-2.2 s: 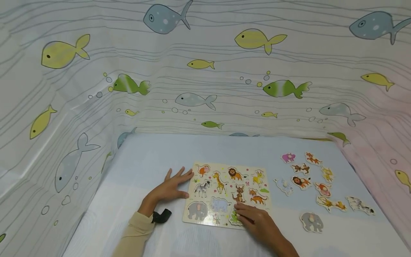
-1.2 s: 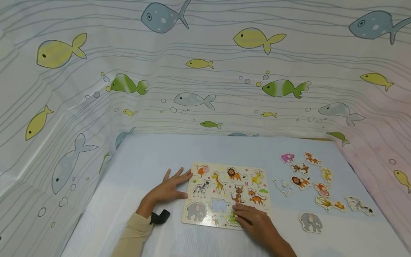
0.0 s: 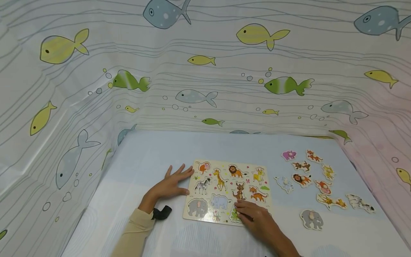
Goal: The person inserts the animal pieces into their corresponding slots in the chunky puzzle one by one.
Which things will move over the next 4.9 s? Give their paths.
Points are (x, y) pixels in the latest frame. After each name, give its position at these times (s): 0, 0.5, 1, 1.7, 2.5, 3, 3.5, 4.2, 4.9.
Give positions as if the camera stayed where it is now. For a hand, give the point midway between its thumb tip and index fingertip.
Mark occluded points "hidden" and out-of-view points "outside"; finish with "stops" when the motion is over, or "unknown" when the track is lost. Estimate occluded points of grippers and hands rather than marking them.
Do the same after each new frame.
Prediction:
right hand: (232, 214) (232, 215) (232, 211) (269, 185) (294, 156) (290, 153) (288, 153) stops

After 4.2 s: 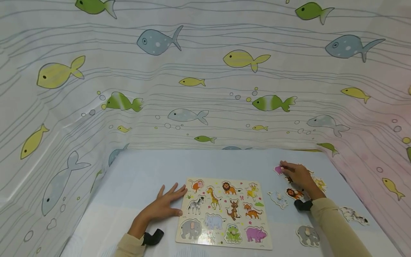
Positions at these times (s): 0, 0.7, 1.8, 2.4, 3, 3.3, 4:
purple rhino puzzle piece: (281, 170) (280, 169) (287, 171) (276, 197) (259, 215) (256, 223) (254, 230)
right hand: (278, 167) (278, 167) (287, 172) (276, 197) (258, 218) (254, 224) (250, 230)

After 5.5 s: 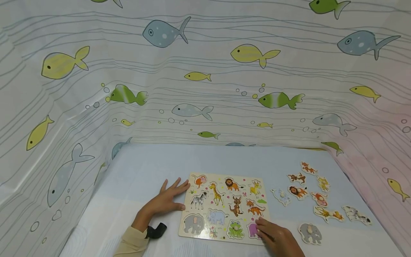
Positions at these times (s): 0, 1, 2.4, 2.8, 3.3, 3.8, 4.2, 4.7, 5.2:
right hand: (252, 232) (252, 229) (310, 168) (308, 165) (309, 165) (307, 165) stops

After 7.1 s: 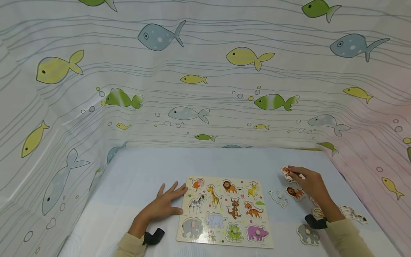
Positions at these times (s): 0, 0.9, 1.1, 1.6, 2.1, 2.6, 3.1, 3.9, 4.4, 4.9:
orange tiger puzzle piece: (288, 173) (274, 185) (272, 188) (261, 200) (256, 205) (253, 207) stops
right hand: (287, 173) (273, 186) (270, 190) (259, 201) (254, 207) (250, 208) (249, 210) (248, 210) (248, 207) (275, 198)

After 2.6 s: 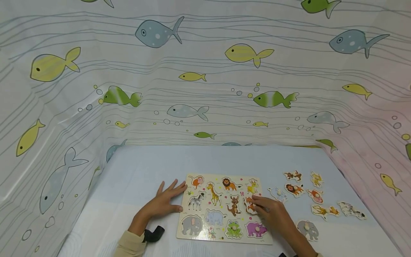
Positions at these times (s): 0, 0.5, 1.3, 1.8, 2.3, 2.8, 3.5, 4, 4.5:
right hand: (250, 206) (248, 208) (248, 208) (248, 204) (275, 195) (347, 197) (367, 202) (363, 208) (358, 211)

